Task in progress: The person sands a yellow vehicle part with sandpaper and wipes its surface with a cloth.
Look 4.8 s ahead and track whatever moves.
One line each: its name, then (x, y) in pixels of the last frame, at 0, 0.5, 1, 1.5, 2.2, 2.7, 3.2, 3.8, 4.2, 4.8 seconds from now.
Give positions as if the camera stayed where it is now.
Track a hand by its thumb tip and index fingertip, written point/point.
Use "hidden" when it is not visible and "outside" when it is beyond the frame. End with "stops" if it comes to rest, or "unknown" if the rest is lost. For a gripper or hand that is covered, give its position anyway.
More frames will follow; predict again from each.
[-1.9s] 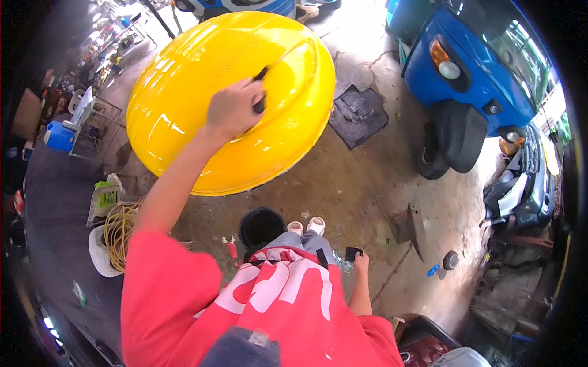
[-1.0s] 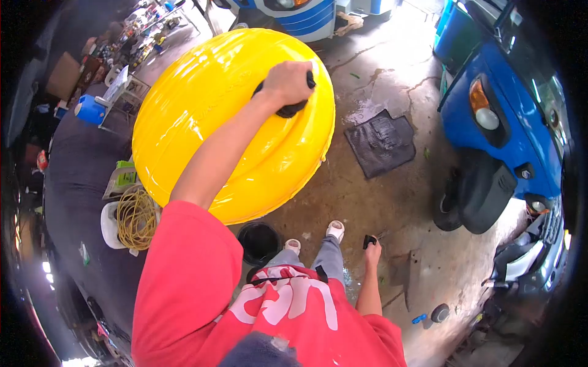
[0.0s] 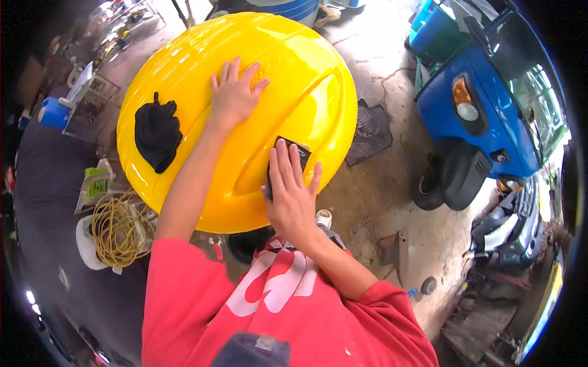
black sandpaper piece: (290, 161) (318, 113) (329, 102) (276, 163) (322, 111) (274, 168) (297, 148) (325, 111) (319, 133) (325, 109)
right hand: (275, 178)/(282, 142) (298, 121)/(311, 98) (309, 120)/(317, 93) (274, 193)/(260, 164) (317, 137)/(310, 107) (276, 203)/(259, 171) (294, 182)/(282, 149) (310, 127)/(319, 101) (297, 154)/(308, 123) (305, 126)/(323, 100)

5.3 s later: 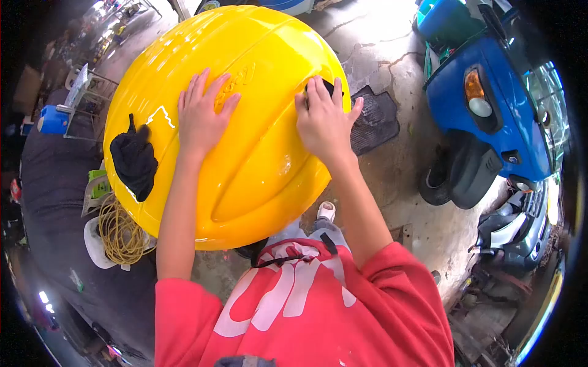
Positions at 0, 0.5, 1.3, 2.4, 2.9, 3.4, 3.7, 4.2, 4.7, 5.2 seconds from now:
black sandpaper piece: (322, 92) (302, 137) (262, 182) (249, 195) (311, 117) (299, 129) (313, 114) (324, 94) (298, 155) (324, 96)
right hand: (299, 106)/(315, 83) (279, 146)/(296, 116) (258, 217)/(242, 187) (249, 222)/(232, 198) (289, 131)/(301, 102) (273, 145)/(291, 117) (289, 126)/(312, 101) (298, 104)/(319, 82) (272, 171)/(292, 135) (293, 111)/(303, 91)

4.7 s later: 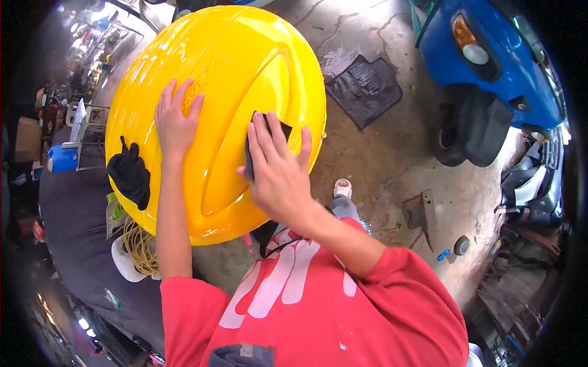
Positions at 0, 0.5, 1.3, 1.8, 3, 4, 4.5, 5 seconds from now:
black sandpaper piece: (266, 138) (281, 73) (272, 104) (393, 176) (314, 149) (402, 203) (326, 172) (271, 92)
left hand: (198, 96)/(188, 81) (199, 96)/(188, 83) (202, 92)/(188, 77) (248, 167)/(232, 134) (264, 88)/(275, 68) (223, 195)/(238, 173) (188, 113)/(186, 85) (222, 169)/(215, 144)
right hand: (245, 158)/(256, 119) (254, 96)/(261, 74) (265, 130)/(257, 98) (394, 177)/(390, 156) (301, 170)/(309, 135) (410, 206)/(403, 188) (316, 175)/(331, 145) (251, 115)/(259, 83)

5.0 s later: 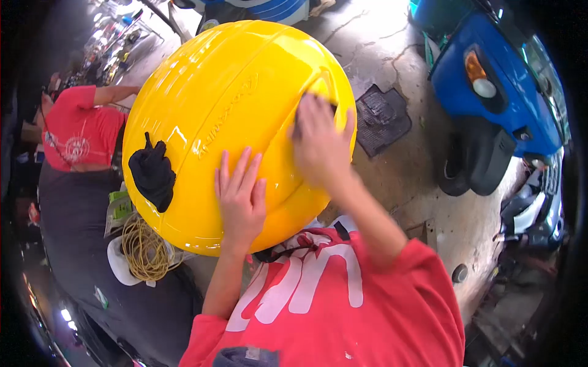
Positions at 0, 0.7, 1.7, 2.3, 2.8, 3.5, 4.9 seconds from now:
black sandpaper piece: (314, 113) (318, 125) (283, 153) (252, 203) (280, 167) (274, 181) (253, 192)
left hand: (260, 180)/(256, 156) (260, 180)/(256, 162) (170, 199)/(163, 190) (175, 213)/(156, 216) stops
right hand: (293, 132)/(304, 103) (303, 141)/(312, 110) (286, 190)/(270, 155) (285, 214)/(251, 215) (313, 172)/(278, 183) (305, 181)/(270, 196) (286, 195)/(250, 203)

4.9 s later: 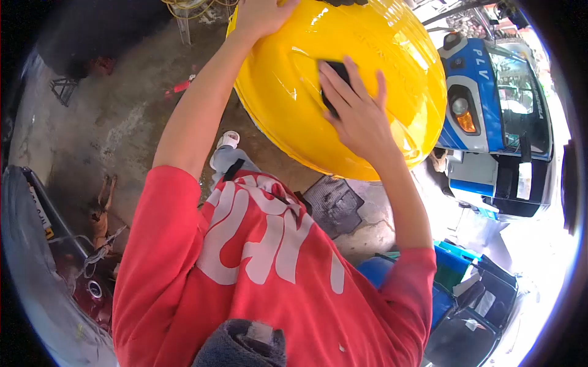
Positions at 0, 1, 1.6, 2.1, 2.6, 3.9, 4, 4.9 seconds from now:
black sandpaper piece: (334, 83) (337, 91) (335, 81) (363, 110) (385, 153) (390, 135) (390, 135) (403, 158)
left hand: (293, 0)/outside (294, 2)/outside (295, 1)/outside (289, 6)/outside (291, 7)/outside (293, 15)/outside stops
right hand: (326, 115)/(324, 79) (332, 123)/(323, 88) (321, 119)/(322, 78) (326, 124)/(359, 100) (360, 147)/(387, 143) (372, 124)/(392, 130) (377, 126)/(397, 132) (385, 141)/(404, 152)

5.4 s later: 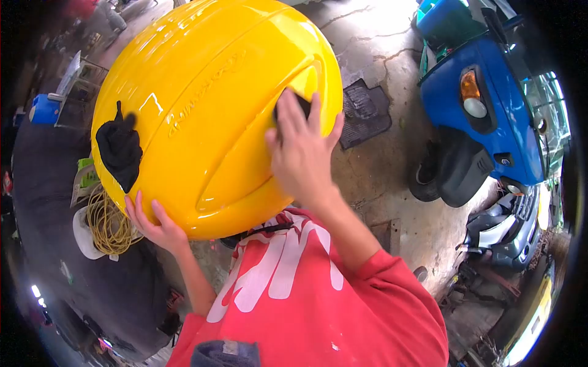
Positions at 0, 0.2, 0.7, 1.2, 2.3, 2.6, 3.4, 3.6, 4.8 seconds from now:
black sandpaper piece: (293, 107) (304, 94) (316, 80) (298, 102) (313, 85) (303, 91) (256, 157) (265, 138) (246, 165)
right hand: (272, 123)/(291, 92) (277, 112)/(297, 84) (286, 94)/(310, 69) (274, 116)/(295, 89) (286, 102)/(301, 75) (285, 107)/(298, 83) (273, 191)/(248, 158) (288, 173)/(254, 148) (284, 172)/(243, 181)

